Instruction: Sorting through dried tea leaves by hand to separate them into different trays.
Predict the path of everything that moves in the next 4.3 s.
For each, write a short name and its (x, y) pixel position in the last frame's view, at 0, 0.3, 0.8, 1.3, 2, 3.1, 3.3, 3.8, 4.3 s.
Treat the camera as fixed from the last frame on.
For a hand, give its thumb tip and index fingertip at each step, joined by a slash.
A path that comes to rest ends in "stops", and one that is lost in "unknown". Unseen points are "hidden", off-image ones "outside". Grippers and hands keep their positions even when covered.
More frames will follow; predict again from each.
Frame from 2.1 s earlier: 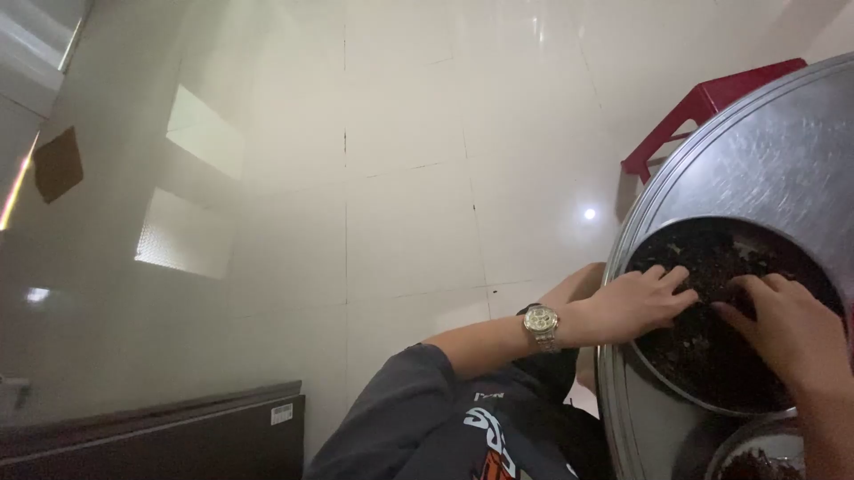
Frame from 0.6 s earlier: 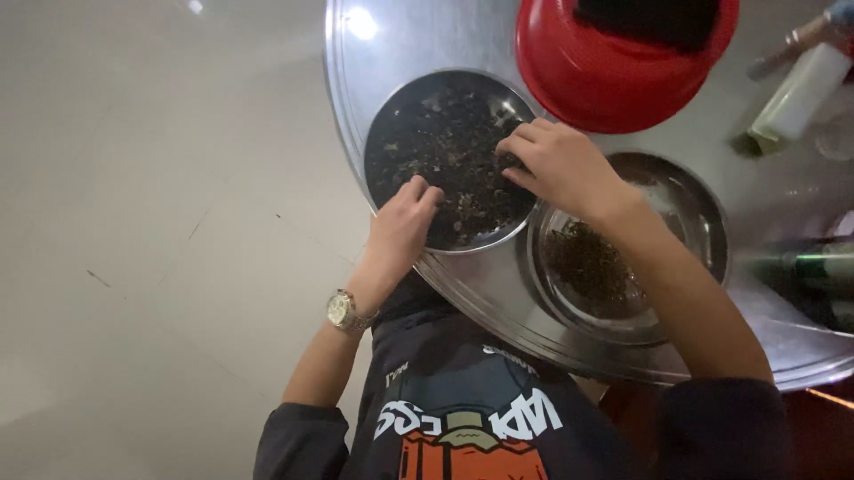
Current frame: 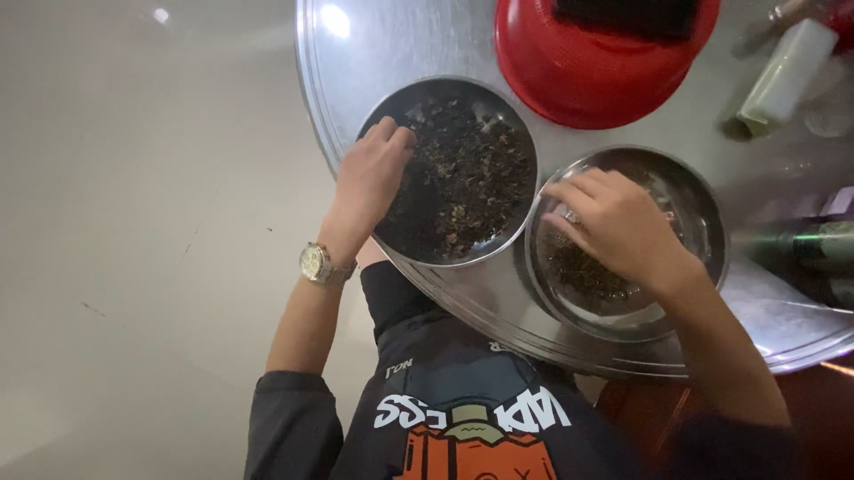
dark dried tea leaves: (456, 173) (459, 182) (455, 183) (458, 178) (447, 167) (425, 173) (426, 171) (443, 172) (453, 164)
left hand: (407, 154)/(407, 148) (450, 141)/(445, 132) (455, 132)/(470, 134) (442, 134)/(447, 147) (429, 195)/(430, 196) (425, 243)/(430, 237) (437, 239)/(446, 232) (571, 266)/(580, 258) (451, 198)/(444, 190)
right hand: (546, 219)/(546, 197) (586, 243)/(591, 223) (594, 257)/(597, 234) (582, 252)/(585, 231) (507, 185)/(511, 179) (463, 156)/(474, 150) (469, 162)/(472, 160) (620, 236)/(616, 225) (611, 265)/(618, 255)

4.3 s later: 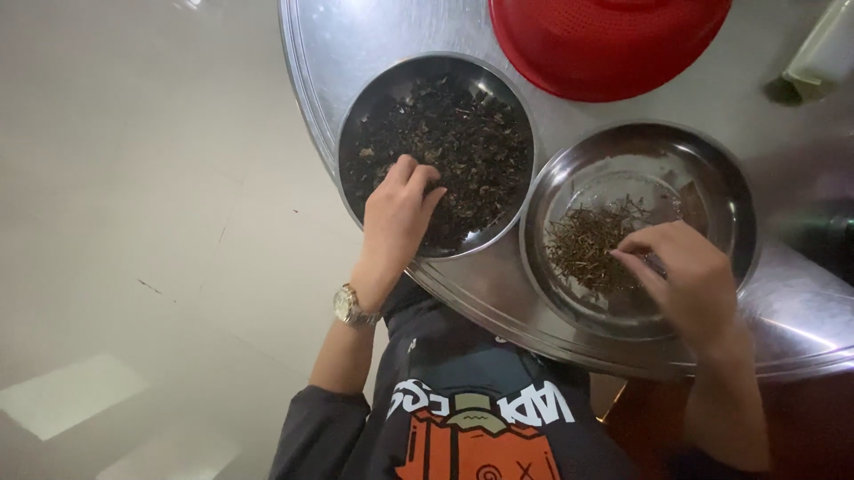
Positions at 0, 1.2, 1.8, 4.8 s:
left hand: (440, 190)/(431, 181) (424, 200)/(421, 199) (430, 203)/(426, 209) (442, 156)/(455, 149)
right hand: (615, 260)/(622, 248) (478, 115)/(483, 109) (466, 92)/(477, 88) (607, 229)/(608, 210)

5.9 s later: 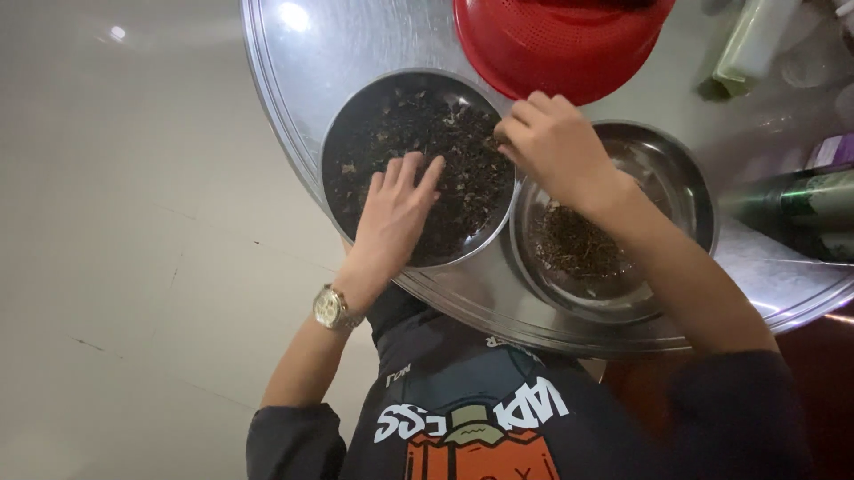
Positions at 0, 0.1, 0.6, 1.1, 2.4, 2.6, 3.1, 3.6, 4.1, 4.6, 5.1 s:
dark dried tea leaves: (427, 160) (421, 155) (427, 165) (434, 174) (422, 171) (422, 164) (422, 164) (411, 177) (407, 179) (408, 177) (428, 173)
left hand: (433, 197)/(439, 162) (447, 206)/(457, 163) (404, 174)/(420, 161) (415, 152)/(421, 149) (358, 164)/(365, 160) (435, 197)/(453, 190) (517, 232)/(513, 223) (404, 250)/(387, 249) (408, 260)/(401, 252) (334, 208)/(342, 196) (379, 183)/(372, 181)
right hand: (502, 150)/(508, 137) (498, 135)/(501, 124) (483, 126)/(488, 121) (504, 158)/(511, 152) (498, 161)/(507, 162) (569, 203)/(573, 193) (616, 238)/(621, 228) (451, 142)/(449, 136) (447, 123)/(436, 127) (441, 134)/(442, 133) (573, 225)/(566, 209)

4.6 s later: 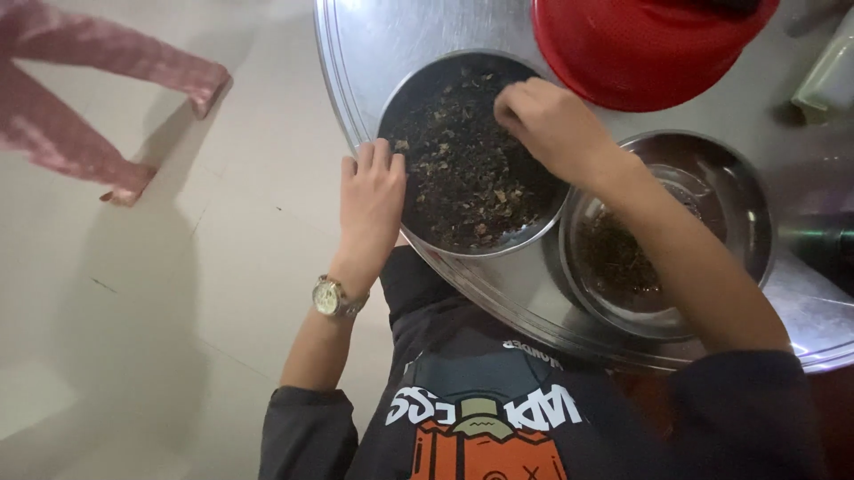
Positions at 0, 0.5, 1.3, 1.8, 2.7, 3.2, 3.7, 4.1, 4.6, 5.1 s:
dark dried tea leaves: (467, 160) (485, 159) (493, 162) (490, 160) (494, 162) (490, 162) (494, 160) (499, 160) (473, 153) (473, 153)
left hand: (380, 182)/(391, 172) (431, 163)/(424, 160) (463, 147)/(479, 149) (455, 152)/(475, 141) (451, 123)/(480, 115) (469, 141)/(470, 131) (476, 121)/(469, 132) (465, 137)/(459, 145) (507, 243)/(511, 237) (497, 242)/(503, 234)
right hand: (504, 121)/(506, 120) (628, 233)/(624, 215) (665, 270)/(671, 256) (639, 258)/(649, 245) (640, 257)/(648, 247) (640, 259)/(647, 248) (642, 259)/(650, 248) (614, 250)/(620, 237) (528, 243)/(532, 232) (504, 236)/(503, 236)

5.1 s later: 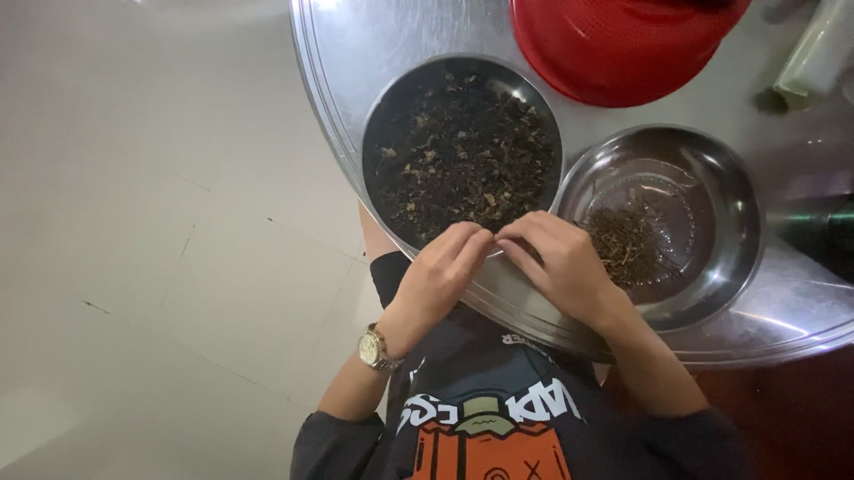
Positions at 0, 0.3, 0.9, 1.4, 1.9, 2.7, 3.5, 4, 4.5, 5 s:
dark dried tea leaves: (460, 157) (460, 157) (466, 162) (472, 164) (465, 151) (472, 161) stops
left hand: (491, 245)/(496, 237) (451, 221)/(466, 215) (440, 186)/(431, 185) (426, 161)/(449, 121) (444, 230)/(484, 201) (435, 140)/(443, 122) (428, 164)/(470, 129) (458, 131)/(468, 99) (438, 173)/(438, 144) (442, 135)/(437, 138)
right hand: (498, 239)/(496, 239) (516, 223)/(513, 227) (647, 247)/(649, 248) (647, 252)/(654, 248) (641, 250)/(648, 247) (634, 253)/(641, 248) stops

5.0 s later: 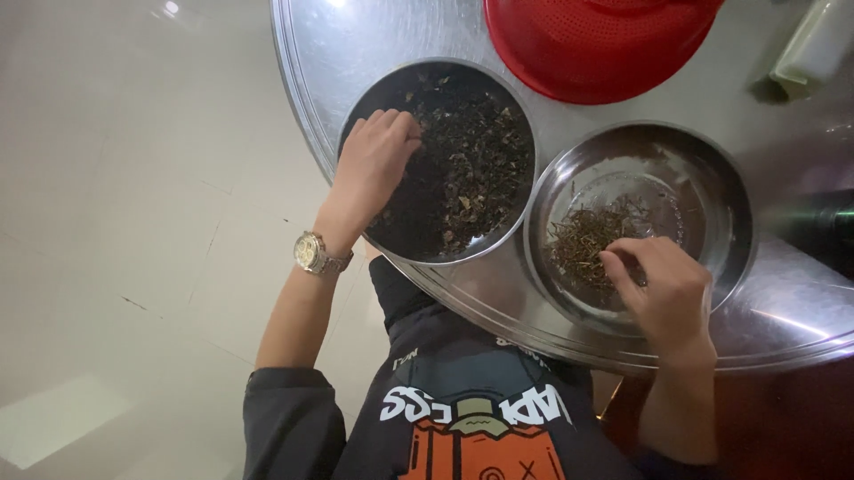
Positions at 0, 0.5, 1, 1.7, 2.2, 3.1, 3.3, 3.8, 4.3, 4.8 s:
dark dried tea leaves: (448, 167) (449, 166) (449, 166) (449, 165) (450, 166) (434, 164) (434, 164) (438, 160) (432, 156) (437, 166)
left hand: (416, 141)/(410, 144) (416, 167)/(414, 151) (421, 148)/(406, 152) (419, 159)/(412, 149) (410, 144)/(405, 156) (545, 260)/(547, 255) (522, 262)/(520, 254) (449, 212)/(429, 158) (468, 238)/(471, 202) (383, 181)/(404, 159)
right hand: (603, 255)/(611, 253) (598, 257)/(606, 252) (599, 256)/(606, 251) (595, 255)/(603, 251) (593, 256)/(602, 252) (545, 261)/(547, 261) (568, 263)/(574, 269) (601, 258)/(604, 259) stops

